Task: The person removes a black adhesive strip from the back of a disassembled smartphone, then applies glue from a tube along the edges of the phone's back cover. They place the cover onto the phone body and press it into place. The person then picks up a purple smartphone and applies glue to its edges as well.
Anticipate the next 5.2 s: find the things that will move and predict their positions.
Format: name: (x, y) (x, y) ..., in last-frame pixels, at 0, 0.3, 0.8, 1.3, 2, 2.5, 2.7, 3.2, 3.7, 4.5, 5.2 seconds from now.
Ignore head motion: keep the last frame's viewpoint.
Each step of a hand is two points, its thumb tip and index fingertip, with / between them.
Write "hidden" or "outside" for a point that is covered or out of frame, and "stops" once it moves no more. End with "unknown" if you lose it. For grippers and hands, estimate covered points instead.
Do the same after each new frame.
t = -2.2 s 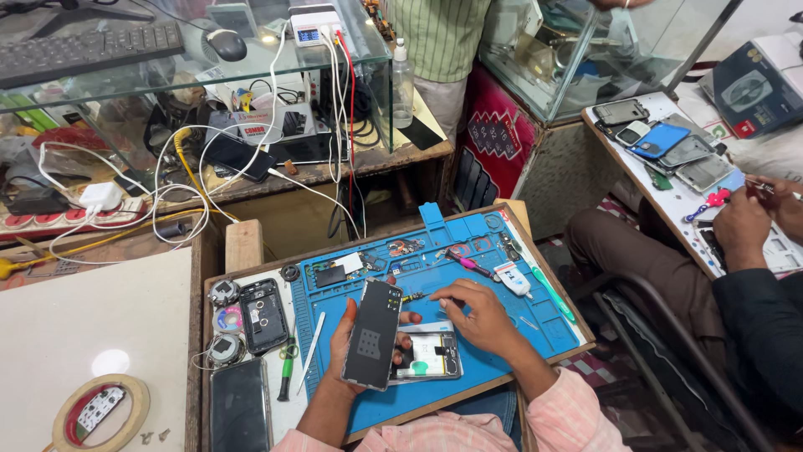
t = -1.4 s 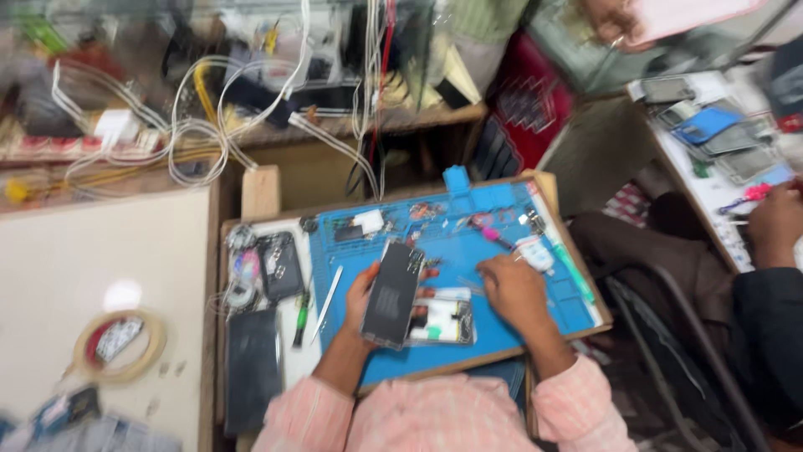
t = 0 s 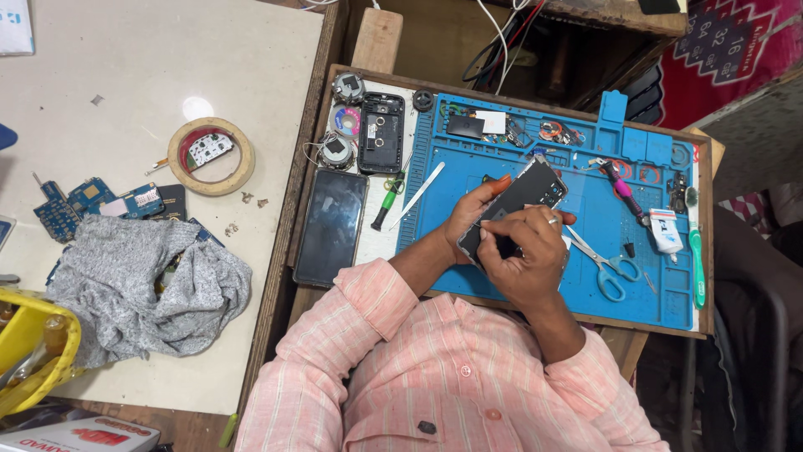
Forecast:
black phone back cover: (513, 211) (515, 211) (511, 215) (509, 218) (505, 223) (500, 227) (498, 229) (495, 229) (491, 234) (499, 221) (500, 223)
left hand: (506, 175)/(550, 194) (503, 182)/(539, 200) (496, 190)/(529, 202) (492, 190)/(520, 209) (492, 192)/(519, 208) (487, 215)/(516, 211) (483, 220)/(518, 211) (479, 219)/(510, 218) (477, 224)/(513, 216) (447, 173)/(524, 206) (454, 178)/(521, 214)
right hand: (487, 233)/(490, 225) (498, 221)/(500, 214) (500, 225)/(503, 218) (503, 217)/(506, 211) (517, 204)/(522, 198) (507, 218)/(512, 212) (522, 203)/(527, 196) (515, 210)/(519, 202) (531, 192)/(536, 189) (488, 230)/(490, 224) (494, 224)/(497, 218)

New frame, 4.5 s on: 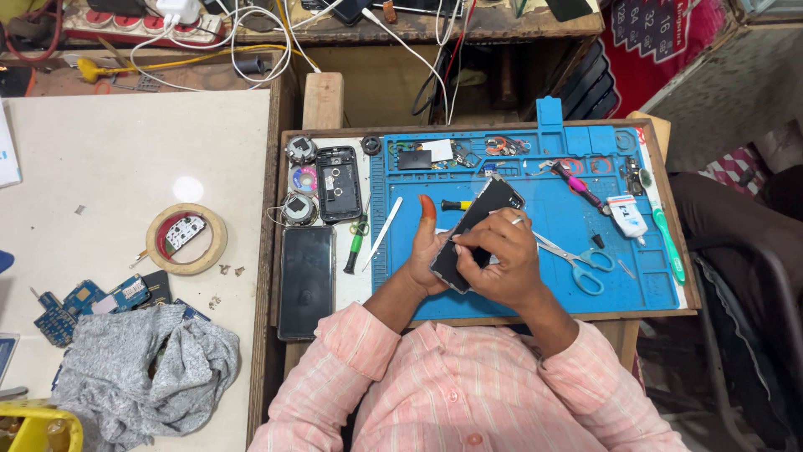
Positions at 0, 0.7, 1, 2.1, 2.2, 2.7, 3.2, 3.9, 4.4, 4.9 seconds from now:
black phone back cover: (477, 235) (479, 236) (479, 238) (443, 213) (440, 215) (477, 267) (479, 269) (475, 265) stops
left hand: (417, 200)/(498, 215) (425, 203)/(498, 224) (424, 207)/(494, 229) (469, 231)/(458, 176) (472, 227)/(452, 178) (483, 257)/(498, 217) (471, 228)/(517, 228) (459, 246)/(489, 259) stops
right hand: (462, 247)/(462, 242) (468, 241)/(468, 234) (471, 239)/(472, 232) (515, 223)/(513, 219) (504, 230)/(500, 224) (533, 227)/(539, 222) (537, 220)/(543, 216) (494, 247)/(496, 238) (490, 245)/(493, 239) (486, 248)/(489, 242)

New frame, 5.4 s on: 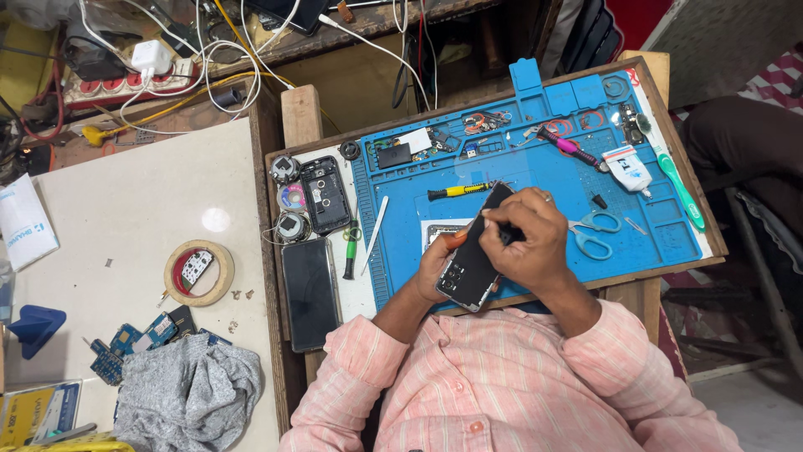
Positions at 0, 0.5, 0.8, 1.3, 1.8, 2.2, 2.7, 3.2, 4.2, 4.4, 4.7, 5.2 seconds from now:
black phone back cover: (479, 247) (480, 249) (481, 250) (478, 254) (475, 255) (477, 256) (479, 257) (477, 255) (458, 224) (464, 214) (488, 203) (493, 204)
left hand: (461, 233)/(496, 236) (458, 234)/(495, 237) (460, 239)/(497, 245) (456, 241)/(490, 224) (453, 243)/(484, 217) (458, 244)/(489, 213) (460, 248)/(492, 210) (448, 238)/(491, 199) (427, 208)/(485, 194) (431, 194)/(493, 186) (458, 191)/(503, 186) (469, 191)/(516, 190)
right hand: (489, 221)/(490, 215) (492, 217)/(493, 209) (492, 225)/(493, 218) (497, 210)/(498, 204) (500, 204)/(501, 198) (502, 202)/(507, 197) (506, 198)/(510, 195) (564, 167)/(569, 160) (536, 183)/(541, 162) (549, 173)/(549, 161) (491, 232)/(491, 224) (458, 253)/(456, 248)

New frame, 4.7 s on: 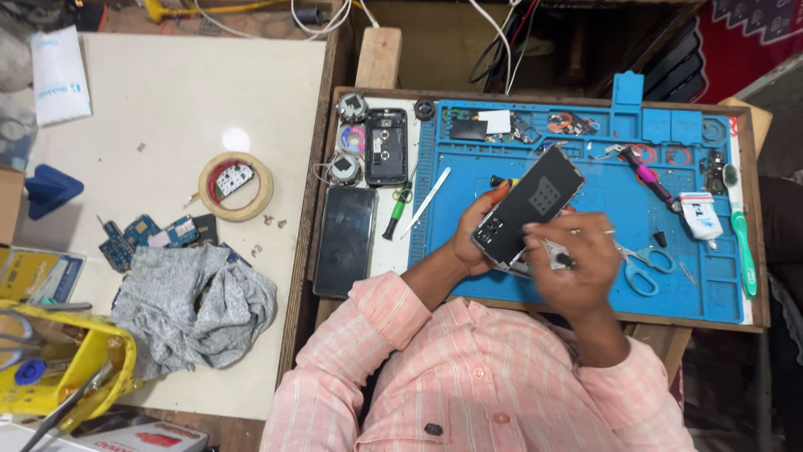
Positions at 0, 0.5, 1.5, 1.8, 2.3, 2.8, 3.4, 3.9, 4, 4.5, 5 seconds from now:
black phone back cover: (528, 207) (536, 210) (540, 219) (538, 220) (546, 219) (544, 233) (505, 201) (505, 217) (507, 229) (504, 249) (505, 240)
left hand: (503, 187)/(547, 195) (517, 189)/(563, 203) (519, 196)/(551, 208) (512, 198)/(547, 213) (509, 198)/(542, 225) (516, 210)/(556, 231) (522, 236)/(509, 164) (527, 250)/(512, 186) (528, 249)/(515, 183) (497, 211)/(548, 239) (487, 209)/(547, 220)
right hand: (533, 235)/(537, 228) (492, 246)/(494, 240) (520, 225)/(524, 218) (523, 223)/(527, 215) (535, 215)/(538, 208) (578, 198)/(582, 190) (583, 203)/(583, 191) (578, 206)/(568, 209) (581, 209)/(571, 212) (567, 215)/(559, 219) (602, 211)/(599, 203)

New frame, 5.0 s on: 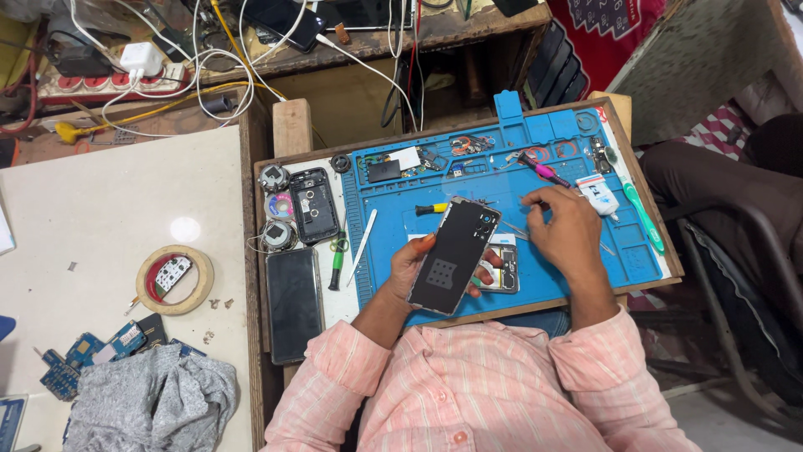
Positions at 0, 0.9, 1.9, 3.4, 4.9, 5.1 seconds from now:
black phone back cover: (453, 257) (419, 234) (452, 275) (372, 230) (410, 252) (414, 252)
white glue tube: (598, 195) (598, 193) (552, 177) (447, 208) (502, 211) (505, 209)
left hand: (428, 234)/(486, 229) (393, 233)/(434, 194) (441, 260)/(494, 251) (355, 217)/(382, 187) (392, 239)/(426, 206) (395, 240)/(430, 206)
right hand: (533, 206)/(528, 200) (581, 208)/(606, 184) (543, 193)/(550, 175) (439, 224)/(444, 218) (485, 199)/(479, 217) (488, 197)/(486, 211)

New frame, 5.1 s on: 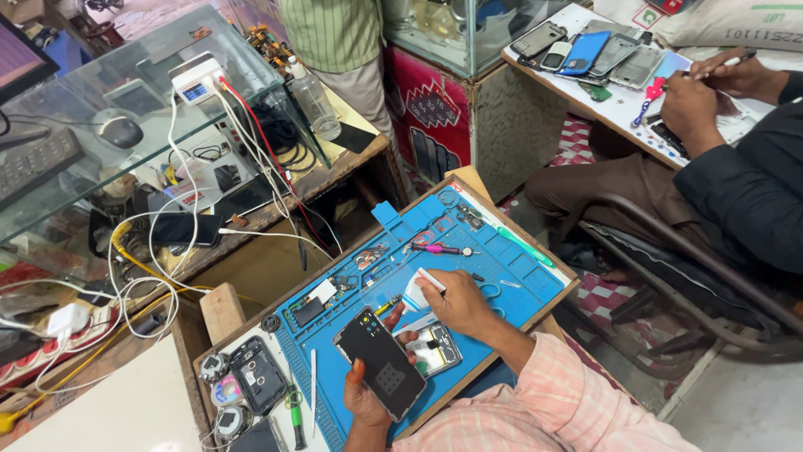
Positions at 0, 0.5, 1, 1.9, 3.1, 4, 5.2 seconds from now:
black phone back cover: (380, 363) (397, 364) (419, 357) (418, 352) (431, 339) stops
white glue tube: (422, 290) (448, 288) (547, 204) (487, 250) (448, 287) (440, 296) (425, 319)
left hand: (356, 361)/(377, 312) (367, 359)/(411, 316) (364, 336)/(412, 300) (352, 342)/(411, 306) (360, 334)/(413, 290) (375, 335)/(418, 296) (376, 334)/(414, 294)
right hand: (419, 280)/(426, 292) (441, 283)/(435, 295) (544, 193)/(531, 201) (489, 240)/(462, 245) (436, 289)/(427, 268) (428, 293)/(420, 276) (414, 319)/(407, 300)

